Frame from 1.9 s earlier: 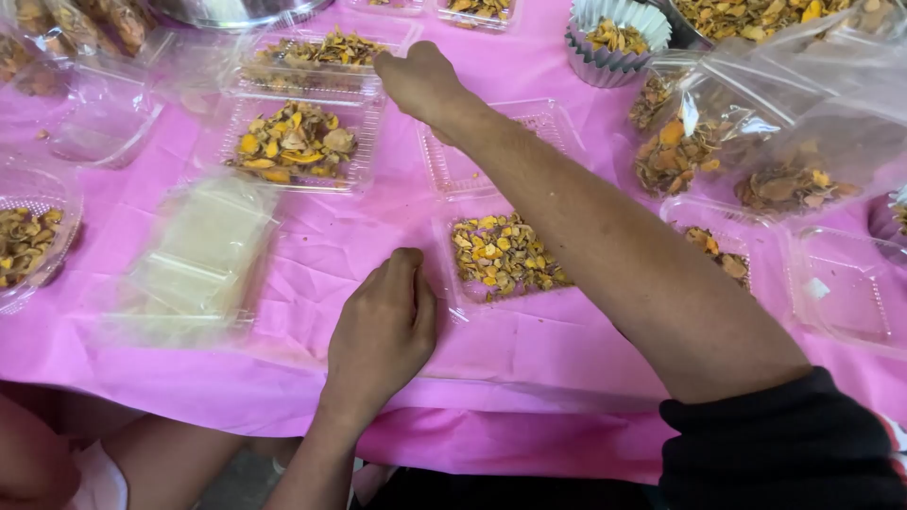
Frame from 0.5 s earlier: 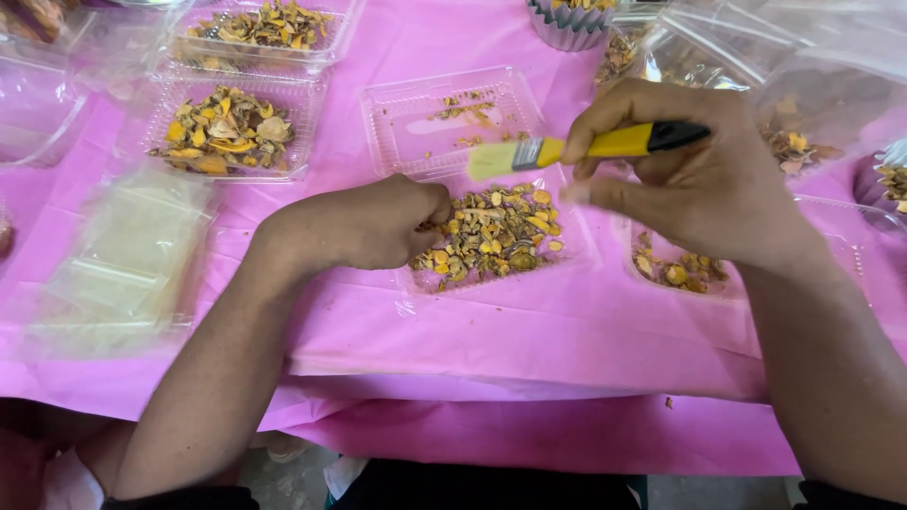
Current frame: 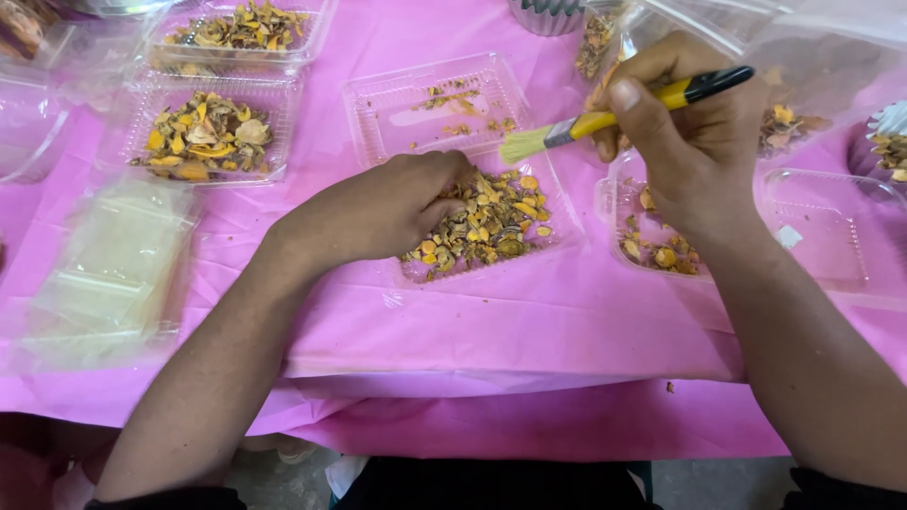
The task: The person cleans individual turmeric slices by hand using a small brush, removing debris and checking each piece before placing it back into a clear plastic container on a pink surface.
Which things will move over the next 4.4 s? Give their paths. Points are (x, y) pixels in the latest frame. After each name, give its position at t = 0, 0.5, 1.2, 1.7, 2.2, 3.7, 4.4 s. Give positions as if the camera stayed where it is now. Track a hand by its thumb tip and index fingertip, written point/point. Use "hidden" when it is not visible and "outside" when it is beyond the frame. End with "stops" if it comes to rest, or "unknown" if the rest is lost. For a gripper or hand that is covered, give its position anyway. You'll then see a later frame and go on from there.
yellow-handled paintbrush: (602, 119) (600, 125) (621, 119) (589, 135) (585, 92) (551, 188) (763, 51)
thin dried turmeric sliver: hidden hidden (490, 143) (476, 138) (500, 151) (466, 145) (608, 172)
left hand: (463, 203)/(454, 203) (441, 187)/(481, 190) (472, 152)/(451, 173) (467, 143)/(454, 161) (480, 170)/(469, 179) (451, 140)/(427, 168) (608, 151)/(592, 184)
right hand: (615, 82)/(613, 98) (612, 100)/(592, 109) (659, 113)/(639, 100) (612, 136)/(590, 133) (573, 113)/(554, 98) (550, 197)/(527, 191) (801, 37)/(759, 39)

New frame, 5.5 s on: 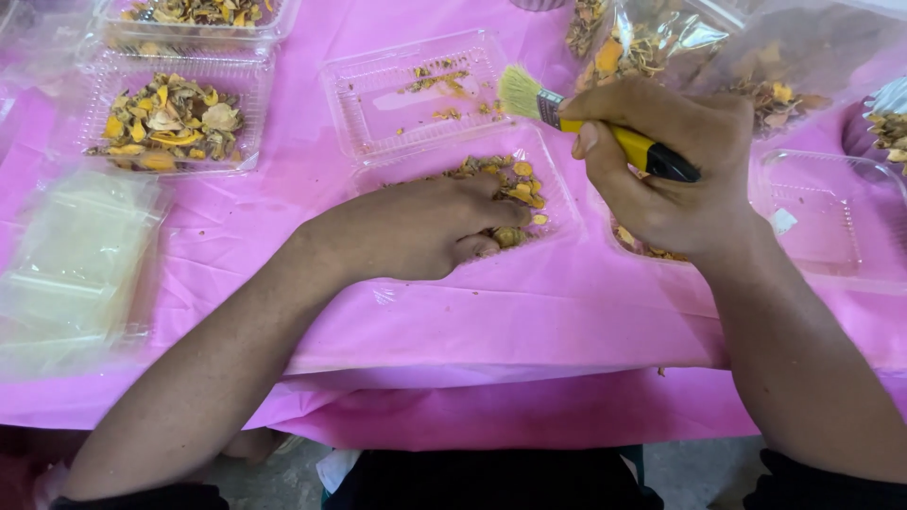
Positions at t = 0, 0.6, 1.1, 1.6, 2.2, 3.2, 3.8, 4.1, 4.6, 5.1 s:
yellow-handled paintbrush: (595, 127) (547, 132) (542, 147) (553, 182) (532, 207) (547, 143) (580, 133) (583, 125) (657, 85) (597, 140)
brownish dried turmeric slice: hidden (472, 154) (483, 172) hidden hidden (488, 153) (445, 121) (448, 114) hidden hidden
left hand: (490, 249)/(523, 246) (481, 169)/(434, 192) (470, 168)/(444, 204) (434, 140)/(421, 169) (448, 129)/(429, 170) (461, 151)/(485, 153) (428, 130)/(398, 149) (427, 126)/(409, 141) (485, 231)/(471, 219) (485, 194)/(449, 215)
right hand: (586, 122)/(569, 117) (529, 152)/(505, 136) (508, 153)/(503, 155) (572, 189)/(540, 177) (532, 218)/(506, 203) (501, 160)/(493, 146) (592, 125)/(563, 126) (584, 110)/(553, 118) (614, 94)/(610, 86) (604, 145)/(577, 109)

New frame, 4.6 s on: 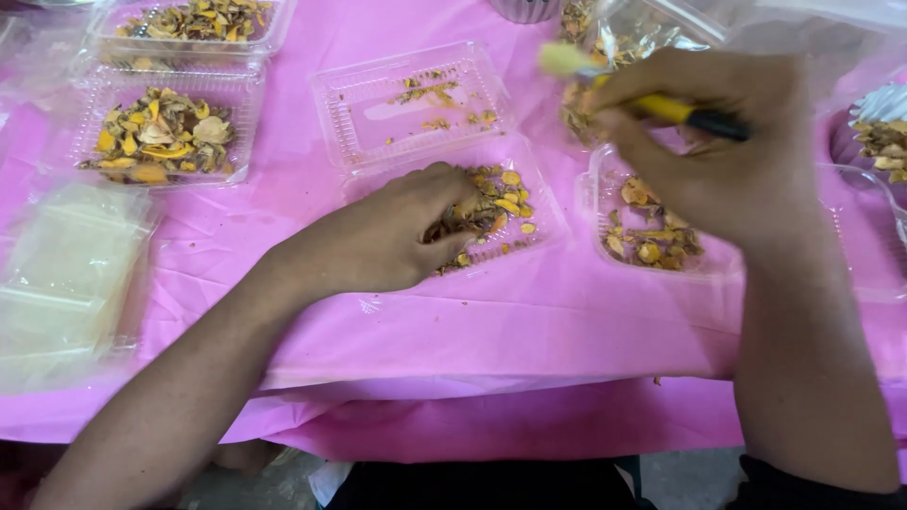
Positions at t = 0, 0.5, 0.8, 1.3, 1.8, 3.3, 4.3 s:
yellow-handled paintbrush: (641, 99) (581, 154) (587, 171) (556, 196) (547, 143) (589, 138) (554, 151)
small orange turmeric slice: hidden (478, 202) (451, 166) (438, 143) (459, 164) (461, 154) hidden
left hand: (476, 242)/(462, 230) (475, 206)/(439, 226) (440, 160)/(421, 185) (430, 141)/(405, 171) (444, 156)/(432, 181) (445, 154)/(434, 182) (463, 226)/(448, 217)
right hand: (599, 108)/(594, 100) (587, 159)/(561, 125) (609, 157)/(564, 159) (558, 195)/(528, 185) (528, 159)/(509, 144) (598, 114)/(564, 120) (550, 159)/(520, 163)

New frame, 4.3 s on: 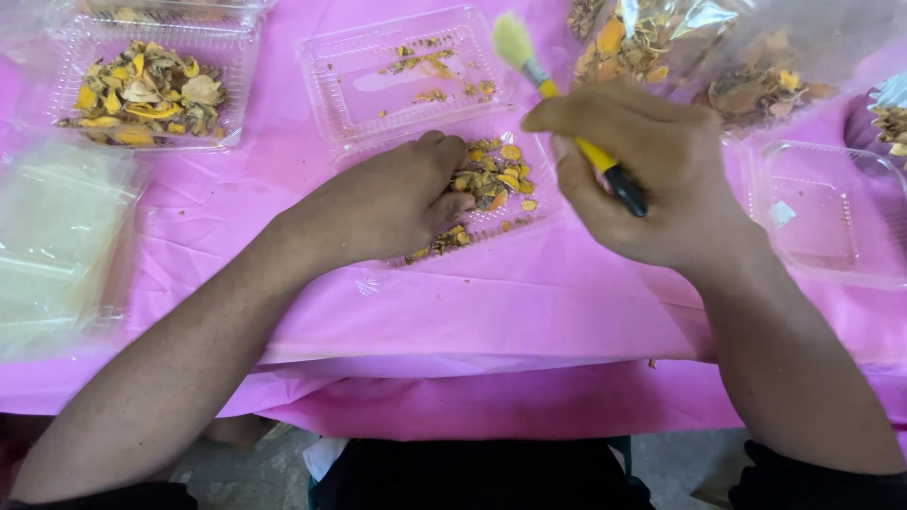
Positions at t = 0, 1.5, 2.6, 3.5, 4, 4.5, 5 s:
yellow-handled paintbrush: (570, 118) (594, 141) (612, 153) (831, 50) (720, 68) (634, 82) (566, 93)
left hand: (465, 200)/(450, 192) (434, 160)/(463, 120) (432, 142)/(455, 93) (547, 149)/(557, 149) (439, 165)/(434, 172) (426, 156)/(445, 146) (395, 172)/(413, 177)
right hand: (565, 127)/(532, 130) (622, 137)/(578, 119) (625, 153)/(585, 127) (868, 90)/(844, 18) unknown

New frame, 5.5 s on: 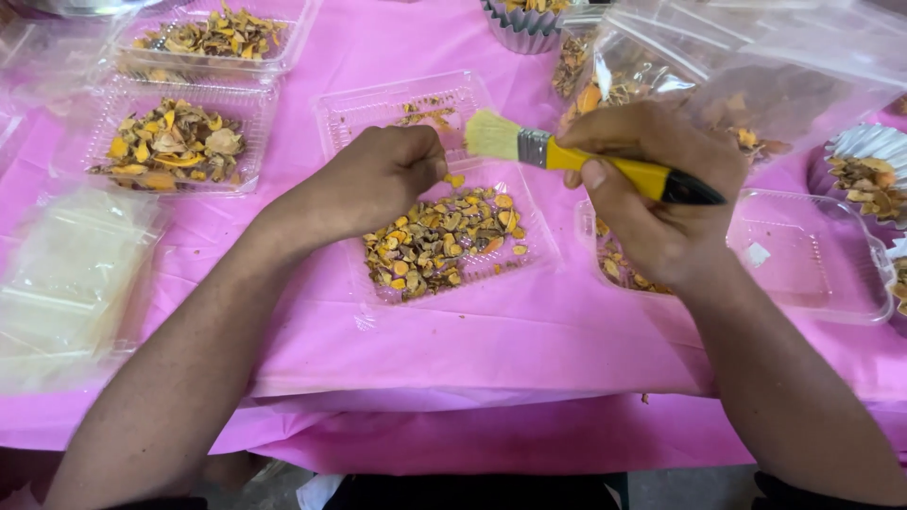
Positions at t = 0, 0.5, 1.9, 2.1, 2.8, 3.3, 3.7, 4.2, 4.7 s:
yellow-handled paintbrush: (584, 160) (536, 186) (577, 172) (593, 138) (679, 118) (593, 172) (605, 171) (547, 201) (648, 142)
round yellow turmeric slice: (453, 180) hidden (468, 140) (481, 132) hidden hidden hidden hidden hidden
dark dried turmeric piece: hidden hidden hidden hidden hidden (479, 178) (459, 141) (472, 144) (484, 146)
left hand: (432, 163)/(424, 186) (440, 126)/(427, 155) (457, 127)/(428, 157) (463, 134)/(442, 163) (467, 236)/(454, 237) (468, 180)/(448, 196) (448, 134)/(418, 158) (451, 135)/(444, 162) (477, 145)/(463, 166)
right hand: (586, 157)/(566, 134) (551, 194)/(529, 178) (597, 171)/(576, 159) (595, 147)/(564, 141) (663, 129)/(624, 133) (594, 181)/(578, 138) (612, 176)/(579, 159) (564, 203)/(533, 196) (653, 148)/(628, 119)

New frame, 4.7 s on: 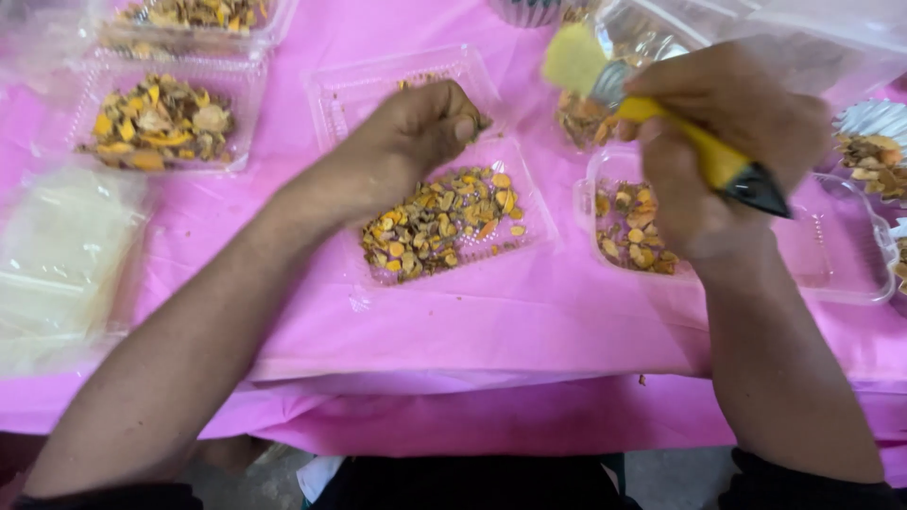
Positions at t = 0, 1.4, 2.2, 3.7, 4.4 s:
yellow-handled paintbrush: (655, 116) (581, 137) (551, 123) (568, 145) (580, 128)
left hand: (477, 122)/(461, 144) (454, 205)/(445, 210) (475, 174)/(432, 181) (421, 115)/(400, 123) (427, 127)/(397, 124)
right hand: (661, 122)/(634, 92) (578, 140)/(557, 123) (530, 141)/(509, 142) (603, 146)/(579, 106) (620, 118)/(588, 98)

